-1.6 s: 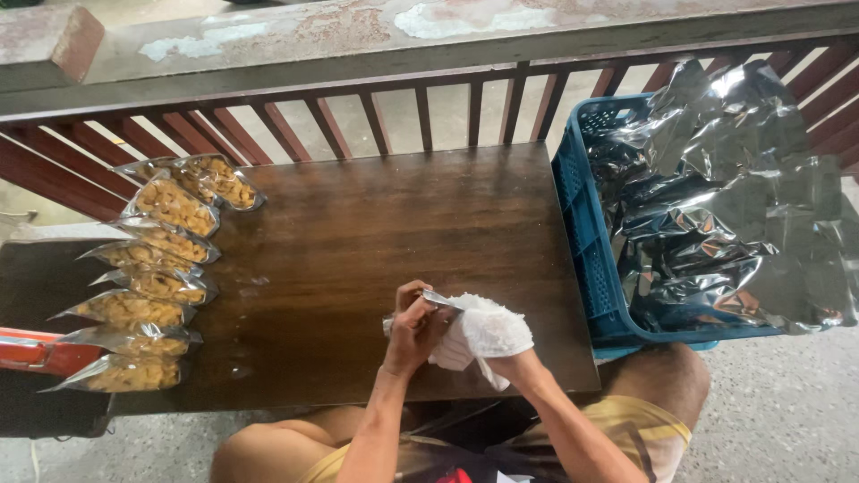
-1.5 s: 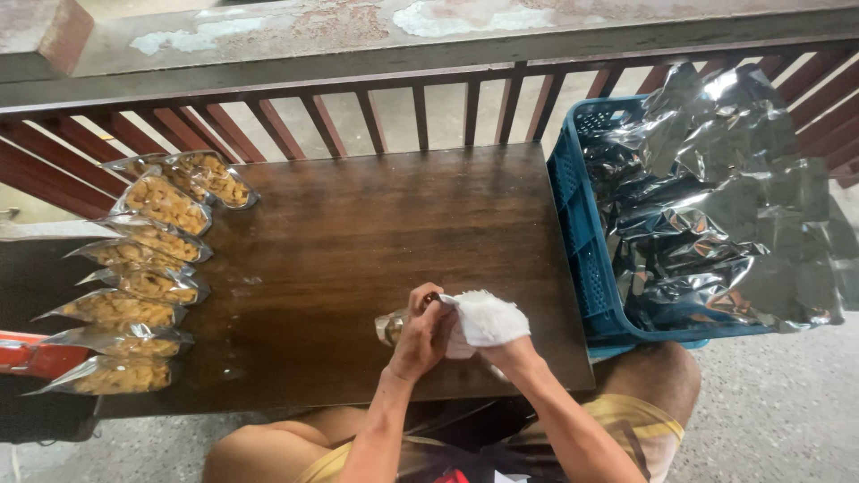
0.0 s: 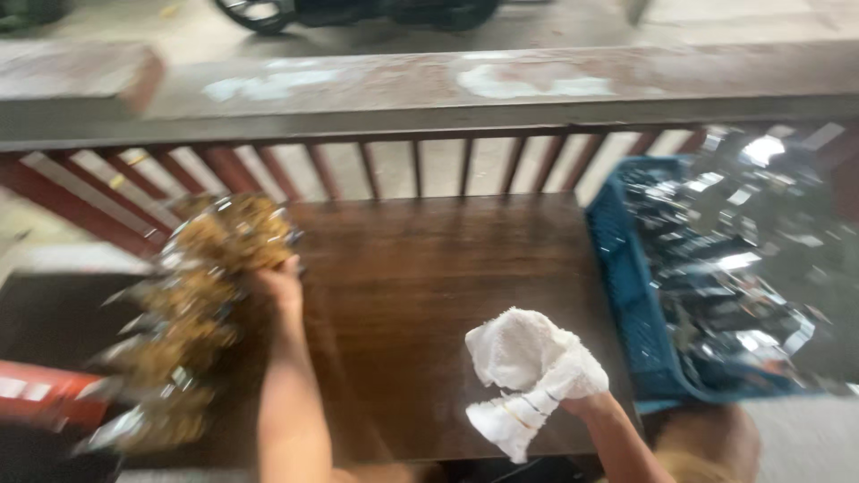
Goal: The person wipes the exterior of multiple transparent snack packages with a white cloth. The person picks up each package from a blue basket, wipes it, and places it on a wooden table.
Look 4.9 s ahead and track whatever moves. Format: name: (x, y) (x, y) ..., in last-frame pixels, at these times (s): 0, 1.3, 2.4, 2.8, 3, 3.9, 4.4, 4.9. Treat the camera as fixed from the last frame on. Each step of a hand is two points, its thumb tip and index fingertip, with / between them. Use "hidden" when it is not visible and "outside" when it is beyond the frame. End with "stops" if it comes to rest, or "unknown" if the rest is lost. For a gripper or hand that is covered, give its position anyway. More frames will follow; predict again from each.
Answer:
white cloth: (530, 369) (738, 384) (561, 321) (565, 323) (528, 357) (498, 351) (520, 357) (534, 363)
clear and foil snack package: hidden (761, 251) (557, 342) (544, 348) (511, 341) (492, 387) (486, 362) (490, 365)
left hand: (294, 259)/(253, 254) (742, 263)/(745, 260) (500, 329)/(502, 335) (490, 340)/(489, 350) (473, 366)/(460, 304) (491, 376)/(480, 340) (483, 363)/(468, 338) (473, 329)/(475, 331)
right hand: (531, 362)/(530, 349) (744, 354)/(736, 338) (541, 280)/(525, 289) (536, 314)/(526, 306) (509, 355)/(497, 340) (493, 354)/(482, 342) (508, 351)/(502, 336) (516, 364)/(502, 339)

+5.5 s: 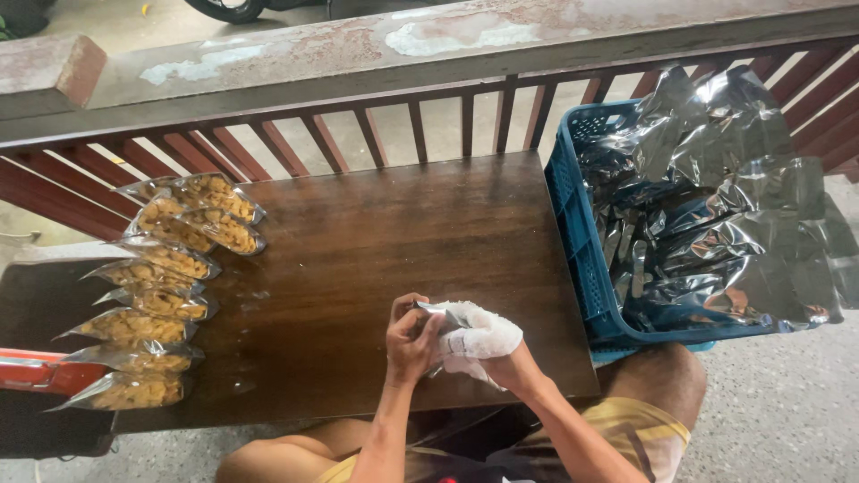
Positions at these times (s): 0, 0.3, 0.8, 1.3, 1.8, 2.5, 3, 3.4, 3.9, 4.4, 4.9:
white cloth: (481, 338) (480, 339) (508, 331) (477, 334) (469, 334) (442, 321) (502, 331) (511, 306) (504, 307) (559, 291) (562, 294)
clear and foil snack package: (438, 330) (429, 345) (435, 343) (430, 339) (399, 345) (379, 338) (223, 255) (235, 259) stops
clear and foil snack package: hidden hidden hidden hidden hidden hidden hidden hidden (731, 289) (755, 287) (722, 283)
left hand: (443, 318)/(440, 316) (429, 309)/(429, 313) (436, 314)/(434, 323) (425, 317)/(427, 320) (433, 323)/(433, 316) (412, 347)/(369, 319) (262, 266)/(210, 269) (320, 280)/(328, 283) (524, 286)/(527, 303) (744, 296)/(782, 283) (698, 287)/(697, 283)
right hand: (450, 340)/(437, 314) (450, 353)/(439, 317) (490, 344)/(483, 328) (461, 357)/(451, 346) (455, 327)/(447, 325) (431, 334)/(421, 319) (503, 295)/(498, 289) (506, 285)/(500, 281) (536, 290)/(526, 284) (561, 294)/(548, 283) (558, 293)/(552, 279)

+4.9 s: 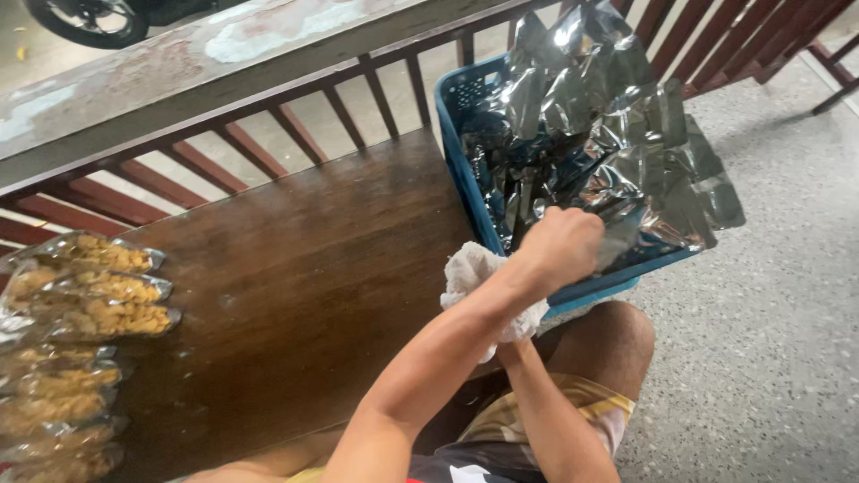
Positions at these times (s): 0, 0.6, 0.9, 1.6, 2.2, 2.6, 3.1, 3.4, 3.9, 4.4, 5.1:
white cloth: (478, 278) (390, 299) (376, 322) (371, 332) (346, 346) (368, 337) (343, 351) (372, 335) (388, 314) (395, 313) (434, 336)
clear and foil snack package: (611, 237) (344, 300) (330, 317) (321, 337) (311, 337) (310, 346) (307, 376) (329, 358) (339, 348) (344, 334) (344, 331)
left hand: (590, 247)/(591, 242) (349, 315)/(346, 289) (339, 327)/(340, 308) (317, 343)/(317, 319) (322, 351)/(325, 340) (302, 377)/(271, 323) (334, 346)/(322, 325) (355, 350)/(335, 326) (364, 331)/(344, 306) (323, 311)/(321, 312) (330, 304)/(331, 304)
right hand: (472, 278)/(467, 263) (369, 335)/(372, 304) (345, 339)/(347, 306) (318, 344)/(312, 302) (306, 378)/(297, 339) (323, 356)/(329, 328) (321, 362)/(303, 338) (333, 338)/(323, 329) (356, 317)/(346, 312) (369, 309)/(361, 304) (410, 310)/(411, 308)

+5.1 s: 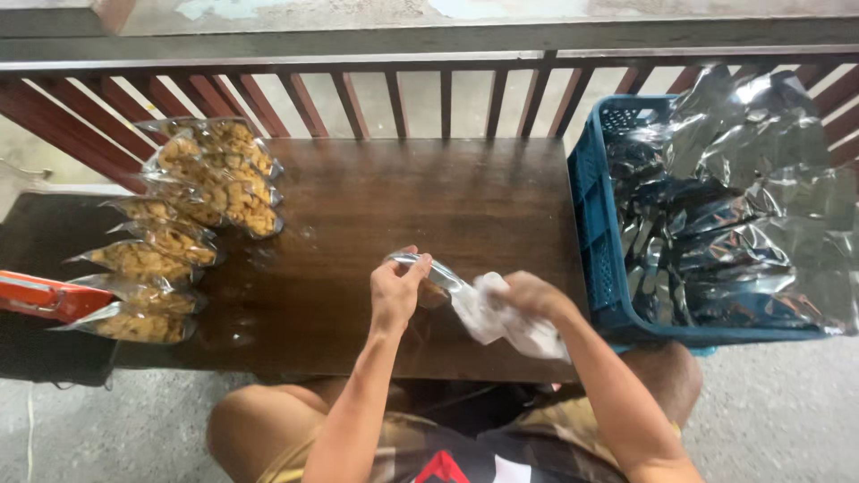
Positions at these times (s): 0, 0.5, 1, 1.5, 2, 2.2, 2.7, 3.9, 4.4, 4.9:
white cloth: (499, 315) (484, 266) (485, 267) (466, 256) (471, 280) (469, 282) (466, 281) (486, 278) (459, 272) (450, 279)
clear and foil snack package: (429, 278) (436, 261) (434, 264) (432, 260) (437, 271) (438, 279) (435, 273) (445, 277) (411, 290) (406, 277)
left hand: (426, 248)/(424, 250) (441, 251)/(443, 250) (434, 255)/(439, 257) (444, 256)/(451, 255) (443, 261)/(441, 258) (437, 261)/(439, 261) (439, 259)/(442, 262) (452, 263)/(454, 259) (452, 277)/(452, 260) (425, 264)/(426, 250)
right hand: (486, 283)/(483, 282) (504, 265)/(485, 256) (489, 265)/(479, 259) (474, 287)/(465, 255) (472, 281)/(468, 263) (461, 275)/(462, 263) (465, 274)/(462, 259) (483, 280)/(478, 259) (472, 298)/(458, 273) (457, 292)/(447, 264)

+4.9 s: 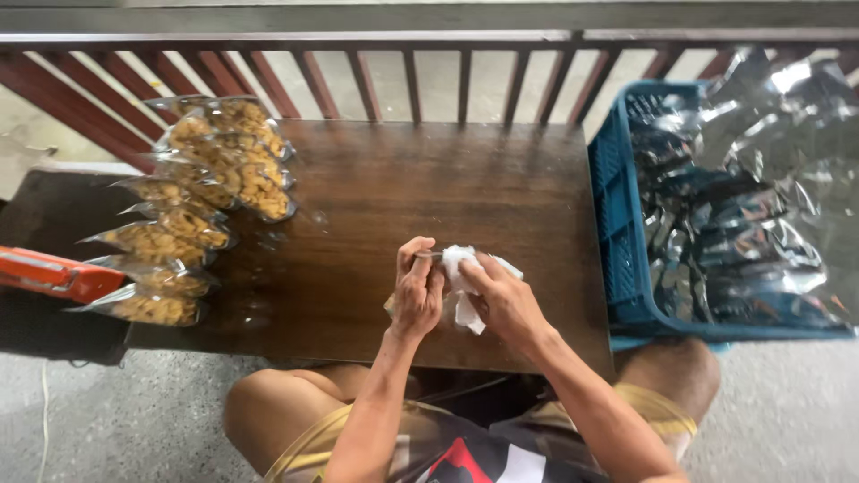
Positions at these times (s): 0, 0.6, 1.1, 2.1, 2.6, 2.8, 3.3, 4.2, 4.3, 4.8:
white cloth: (464, 279) (408, 265) (479, 260) (680, 245) (651, 227) (632, 225) (544, 251) (511, 253) (516, 255) (505, 304)
clear and foil snack package: (423, 278) (352, 274) (250, 206) stops
clear and foil snack package: hidden hidden hidden (678, 135) (696, 119) (656, 128) (519, 242) (487, 273) (486, 285) (469, 281)
left hand: (438, 263)/(440, 250) (378, 275)/(356, 261) (270, 219)/(238, 210) (672, 152)/(707, 136) (657, 109)/(659, 100) (611, 128)/(594, 130) (513, 261)/(516, 242) (486, 281)/(493, 262) (487, 283)/(493, 279) (467, 283)/(462, 236)
right hand: (471, 293)/(462, 264) (429, 296)/(413, 276) (498, 252)/(491, 223) (752, 267)/(731, 223) (692, 233)/(679, 203) (662, 249)/(644, 214) (517, 288)/(520, 258) (487, 304)/(494, 270) (482, 306)/(495, 269) (487, 326)/(479, 287)

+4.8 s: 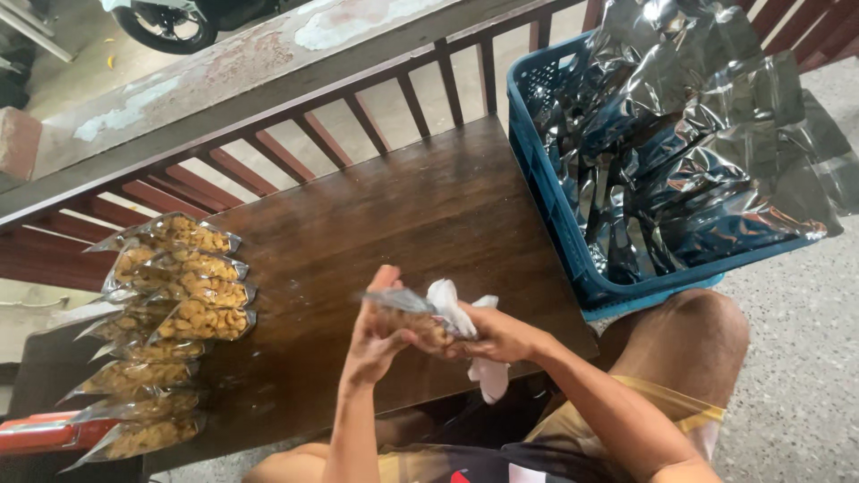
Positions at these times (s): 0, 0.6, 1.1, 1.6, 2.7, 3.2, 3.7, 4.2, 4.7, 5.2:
white cloth: (463, 326) (458, 285) (480, 316) (478, 326) (470, 328) (469, 330) (444, 320) (497, 296) (514, 263) (671, 242)
clear and foil snack package: (413, 319) (427, 313) (421, 330) (427, 311) (429, 313) (401, 337) (391, 325) (208, 339) stops
left hand: (399, 329)/(389, 282) (440, 326)/(420, 299) (449, 323)/(431, 296) (427, 292)/(406, 274) (449, 304)/(446, 297) (449, 307)/(445, 303) (410, 335)/(367, 314) (243, 346)/(210, 354) (453, 274)/(468, 264) (625, 98)/(672, 78)
right hand: (450, 355)/(434, 318) (457, 316)/(452, 291) (463, 301)/(458, 292) (475, 291)/(466, 281) (469, 299)/(468, 283) (466, 303)/(467, 293) (443, 321)/(438, 309) (490, 265)/(477, 254) (513, 265)/(504, 254) (675, 210)/(661, 198)

